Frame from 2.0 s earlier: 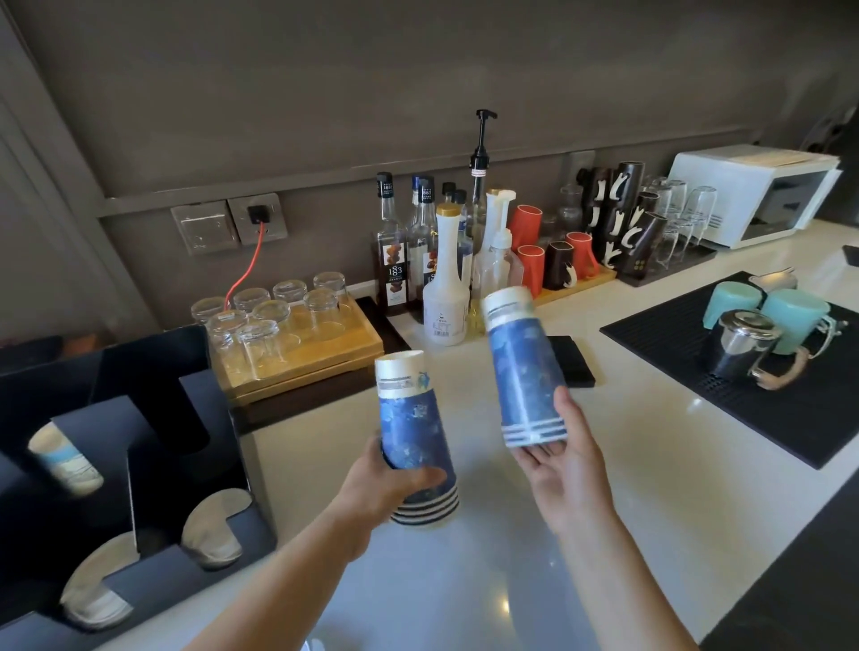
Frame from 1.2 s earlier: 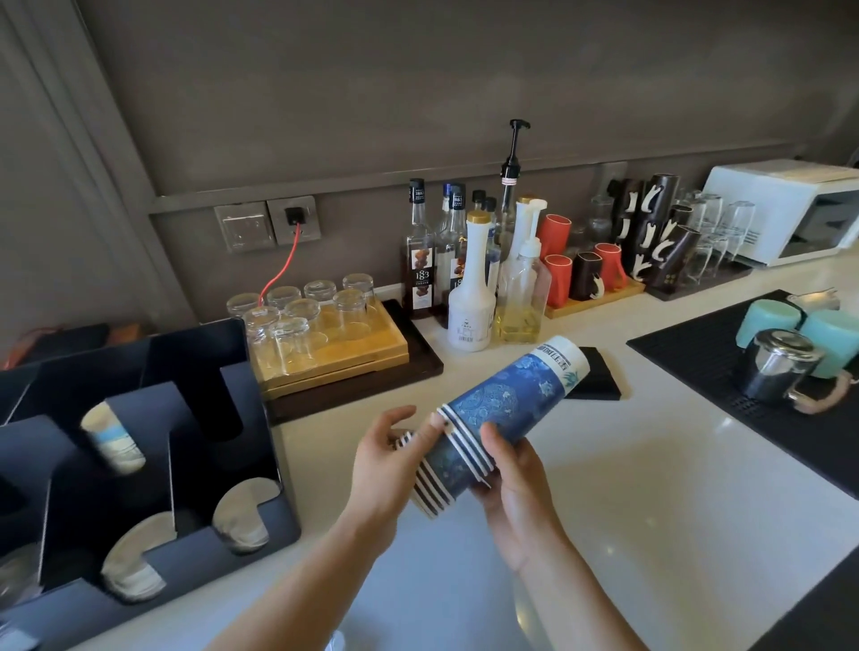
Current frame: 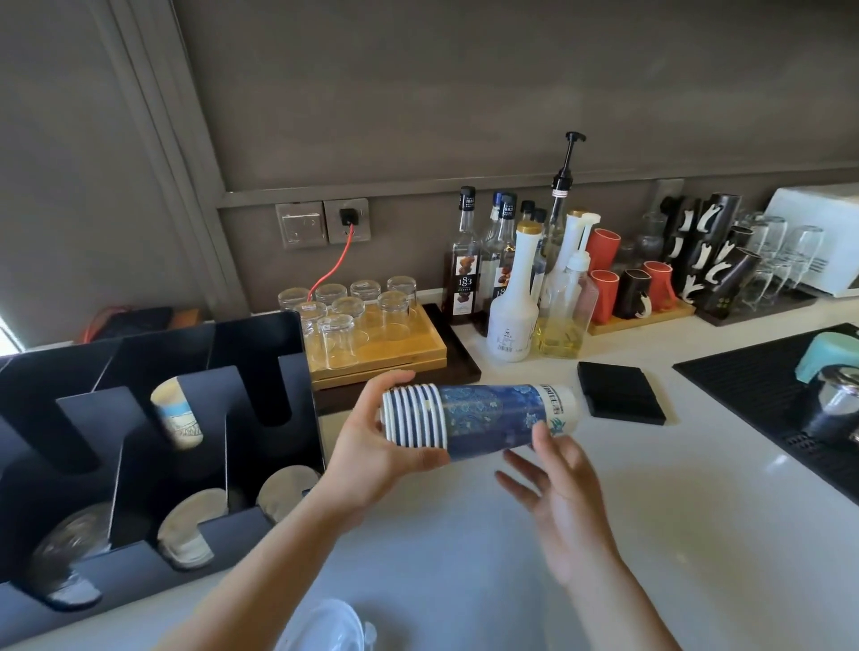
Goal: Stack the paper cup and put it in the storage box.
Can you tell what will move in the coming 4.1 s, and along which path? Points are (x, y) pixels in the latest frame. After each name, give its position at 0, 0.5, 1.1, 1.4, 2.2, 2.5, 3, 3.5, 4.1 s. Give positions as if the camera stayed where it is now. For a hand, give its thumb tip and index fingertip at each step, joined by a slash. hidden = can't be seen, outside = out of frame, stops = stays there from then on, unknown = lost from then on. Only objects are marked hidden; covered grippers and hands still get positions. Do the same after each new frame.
stack of blue paper cups: (497, 417) (435, 438) (288, 308) (293, 285) (245, 299) (254, 330) (263, 352) (254, 373) (245, 370)
stack of blue paper cups: (400, 416) (325, 436) (145, 329) (185, 314) (229, 389) (253, 417) hidden hidden hidden
left hand: (447, 467)/(416, 374) (370, 476)/(327, 370) outside outside outside outside outside outside outside
right hand: (537, 426)/(529, 416) (464, 429)/(458, 420) (301, 292)/(326, 275) (285, 258)/(341, 239) (205, 278)/(244, 219) (210, 323)/(234, 268) (223, 358)/(251, 307) (224, 337)/(238, 319) (219, 537)/(216, 520)

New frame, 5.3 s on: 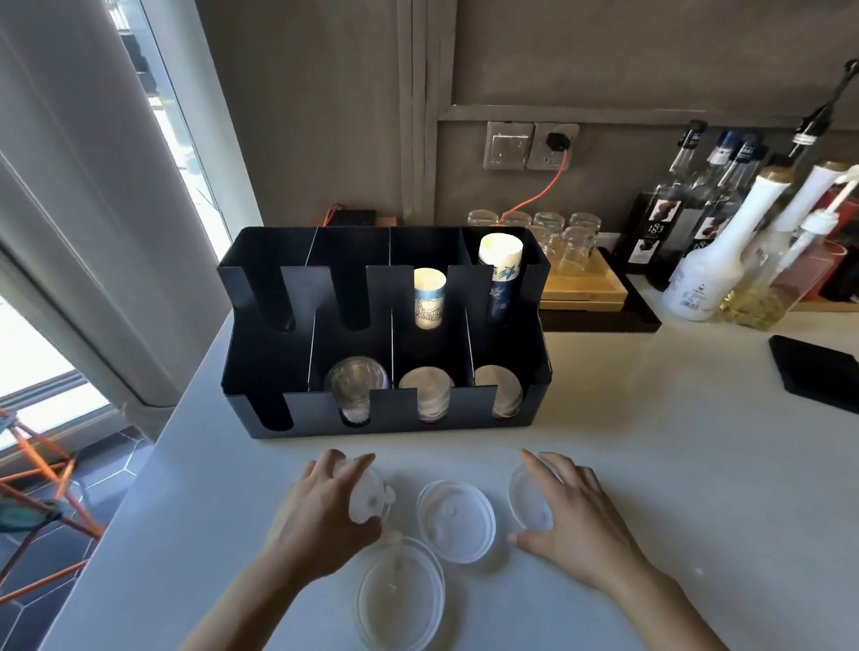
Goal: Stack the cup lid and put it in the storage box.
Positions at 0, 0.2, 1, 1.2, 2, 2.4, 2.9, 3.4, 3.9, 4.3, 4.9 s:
translucent plastic cup lid: (366, 494) (357, 490) (380, 478) (367, 465) (365, 457) (368, 439) (372, 433) (414, 441) (429, 417) (481, 362) (494, 346)
translucent plastic cup lid: (532, 497) (521, 488) (441, 428) (421, 420) (395, 457) (396, 440) (395, 439) (427, 447) (441, 420) (490, 363) (500, 345)
left hand: (382, 519)/(372, 447) (378, 510)/(367, 442) (373, 452)/(399, 431) (397, 465)/(378, 412) (417, 482)/(397, 398) (432, 462)/(409, 388) (409, 479)/(406, 386) (422, 414)/(440, 402) (449, 439)/(446, 412) (428, 431)/(425, 399) (329, 487)/(341, 482)
right hand: (505, 531)/(520, 440) (494, 518)/(514, 434) (445, 434)/(462, 402) (424, 429)/(436, 396) (368, 519)/(389, 397) (374, 505)/(388, 394) (375, 493)/(381, 383) (449, 466)/(397, 391) (441, 466)/(427, 361) (506, 405)/(461, 322) (517, 380)/(483, 318)

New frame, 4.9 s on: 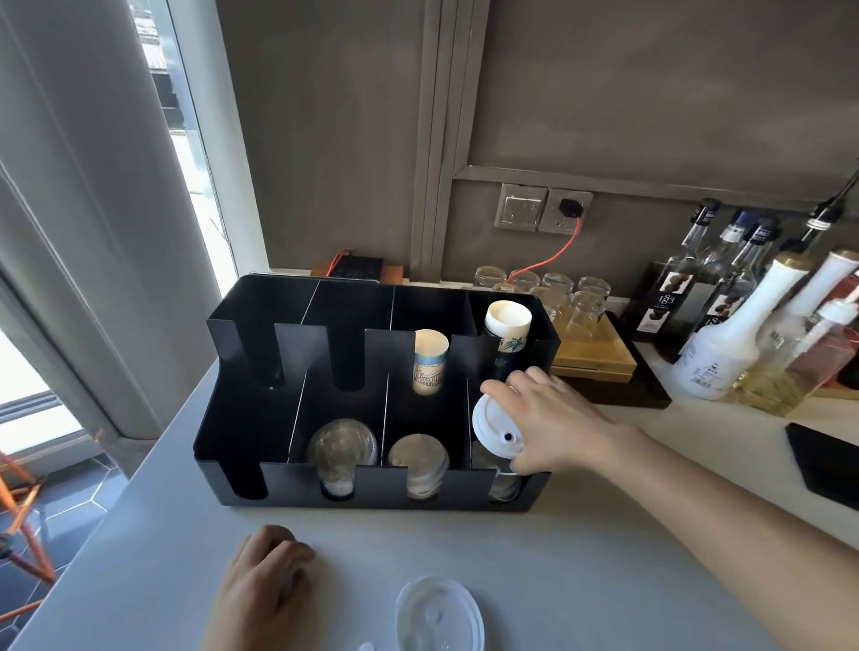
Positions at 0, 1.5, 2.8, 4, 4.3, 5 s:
translucent plastic cup lid: (501, 424) (498, 461) stops
translucent plastic cup lid: (439, 617) (439, 617) (455, 591) (406, 560) (410, 551) (423, 570)
translucent plastic cup lid: outside outside (388, 612) (387, 560) (398, 550) (418, 568)
left hand: (297, 577)/(312, 568) (361, 647)/(365, 586) outside/(367, 523) (367, 523)/(417, 516) (412, 563)/(418, 507) (417, 531)/(430, 501)
right hand: (518, 464)/(485, 390) (450, 637)/(440, 559) outside/(456, 516) (361, 629)/(428, 487) (359, 614)/(430, 500) (427, 532)/(429, 506)

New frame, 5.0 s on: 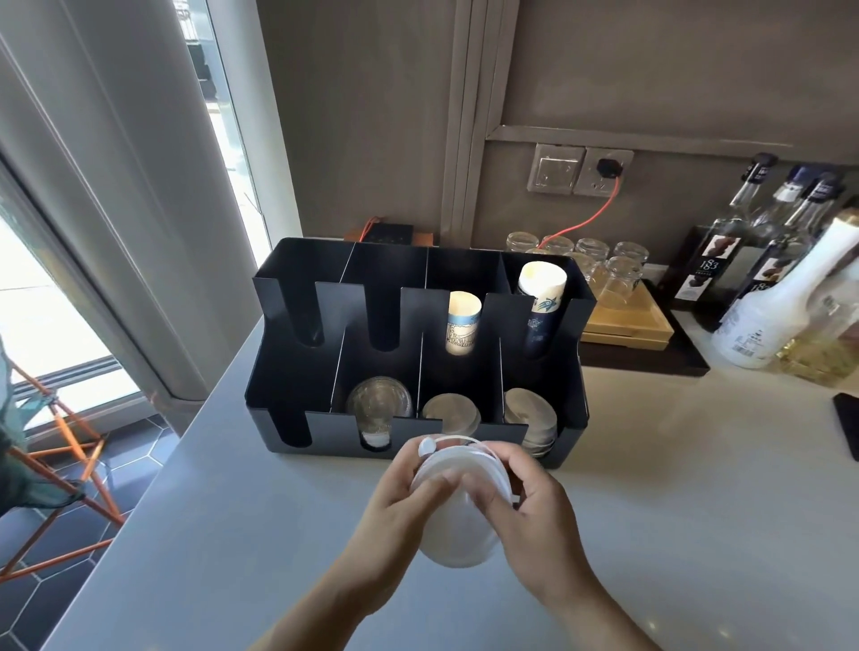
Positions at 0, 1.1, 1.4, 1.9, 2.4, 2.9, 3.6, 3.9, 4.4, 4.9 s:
translucent plastic cup lid: (460, 506) (502, 392) (458, 379) (452, 385) (446, 395) (453, 401) (437, 402) stops
translucent plastic cup lid: (458, 499) (486, 396) (448, 386) (445, 394) (440, 403) (450, 412) hidden hidden hidden hidden
left hand: (455, 471)/(466, 447) (398, 480)/(398, 461) (359, 518)/(354, 492) stops
right hand: (463, 474)/(465, 451) (469, 448)/(469, 344) (465, 417)/(426, 353) (460, 425)/(433, 352) (466, 423)/(435, 372) (471, 426)/(453, 377) (468, 390)/(465, 394) (468, 395)/(458, 399) (460, 400)/(456, 404) (462, 412)/(465, 413)

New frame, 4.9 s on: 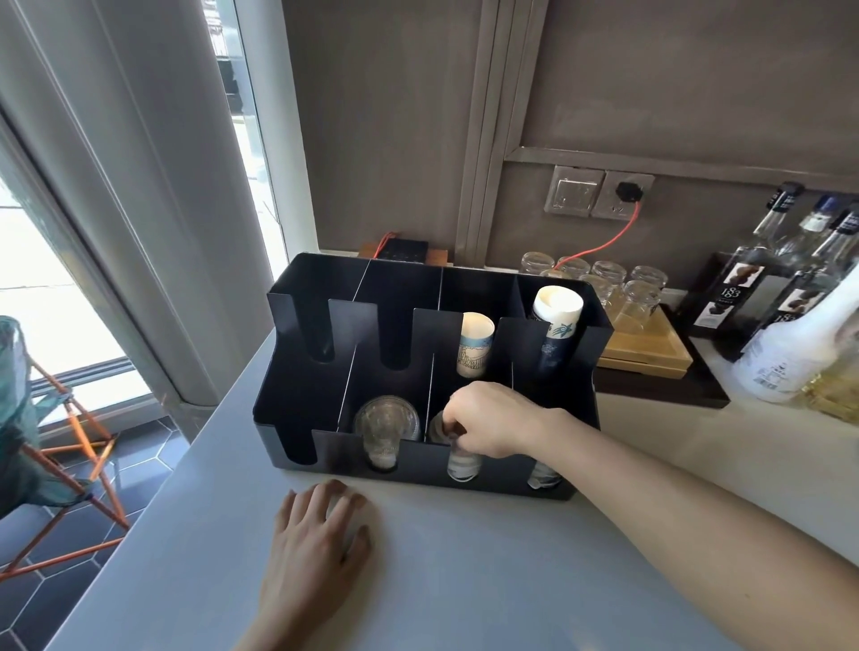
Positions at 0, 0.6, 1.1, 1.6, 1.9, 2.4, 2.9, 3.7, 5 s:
translucent plastic cup lid: (443, 428) (445, 430) (443, 428) (443, 427) (444, 428) (443, 426) (443, 426) (462, 427) (462, 427)
left hand: (358, 536)/(355, 514) (357, 539)/(356, 517) (357, 537)/(354, 514) (357, 538)/(357, 516) (356, 537)/(357, 515) (357, 536)/(356, 514) (357, 538)/(355, 515) (357, 537)/(356, 516) (377, 532)/(362, 508)
right hand: (472, 437)/(474, 439) (468, 446)/(464, 452) (473, 440)/(475, 444) (475, 443)/(467, 448) (470, 451)/(467, 451) (461, 449)/(459, 441) (464, 439)/(459, 434) (503, 406)/(503, 393) (556, 453)/(544, 457)

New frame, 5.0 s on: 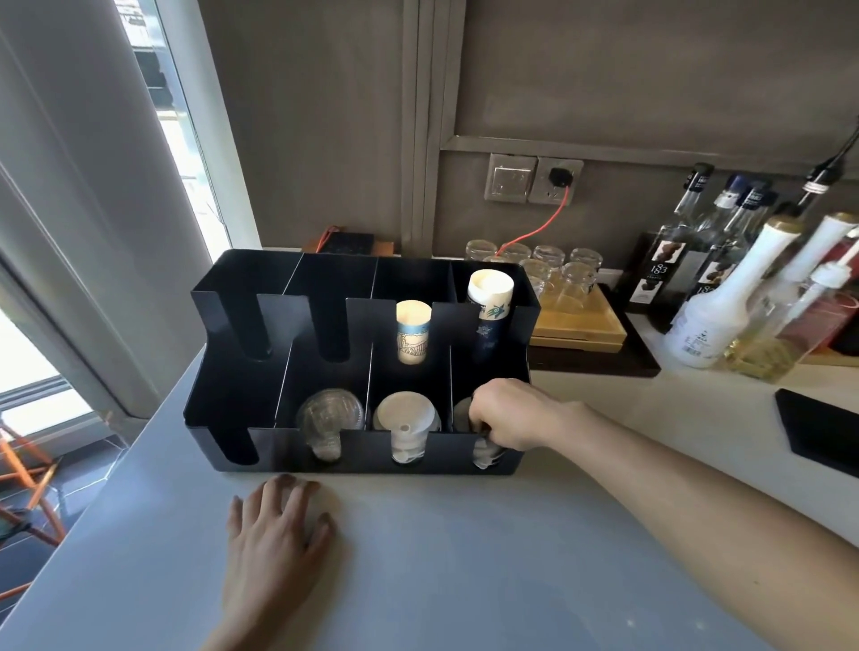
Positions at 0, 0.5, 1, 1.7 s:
right hand: (496, 430)/(486, 435) (496, 429)/(488, 436) (495, 412)/(486, 415) (491, 430)/(487, 427)

